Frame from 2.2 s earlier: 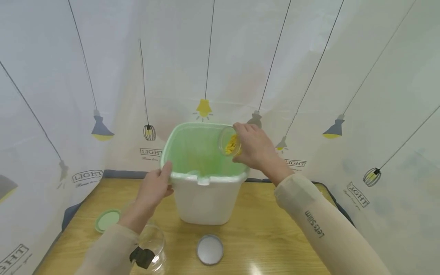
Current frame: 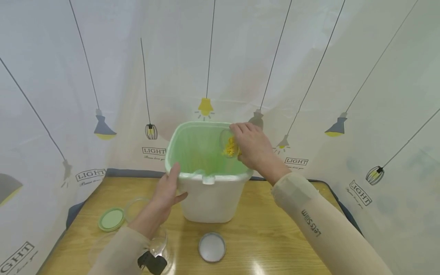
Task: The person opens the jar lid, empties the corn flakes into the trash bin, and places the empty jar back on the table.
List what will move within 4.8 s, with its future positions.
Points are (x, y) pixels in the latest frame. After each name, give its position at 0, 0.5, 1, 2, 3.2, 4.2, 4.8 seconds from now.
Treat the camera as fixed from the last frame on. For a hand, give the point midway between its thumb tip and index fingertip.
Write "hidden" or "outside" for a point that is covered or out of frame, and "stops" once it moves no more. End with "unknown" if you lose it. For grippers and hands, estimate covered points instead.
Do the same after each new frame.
right hand: (235, 141) (236, 138) (235, 136) (234, 136) (231, 137) stops

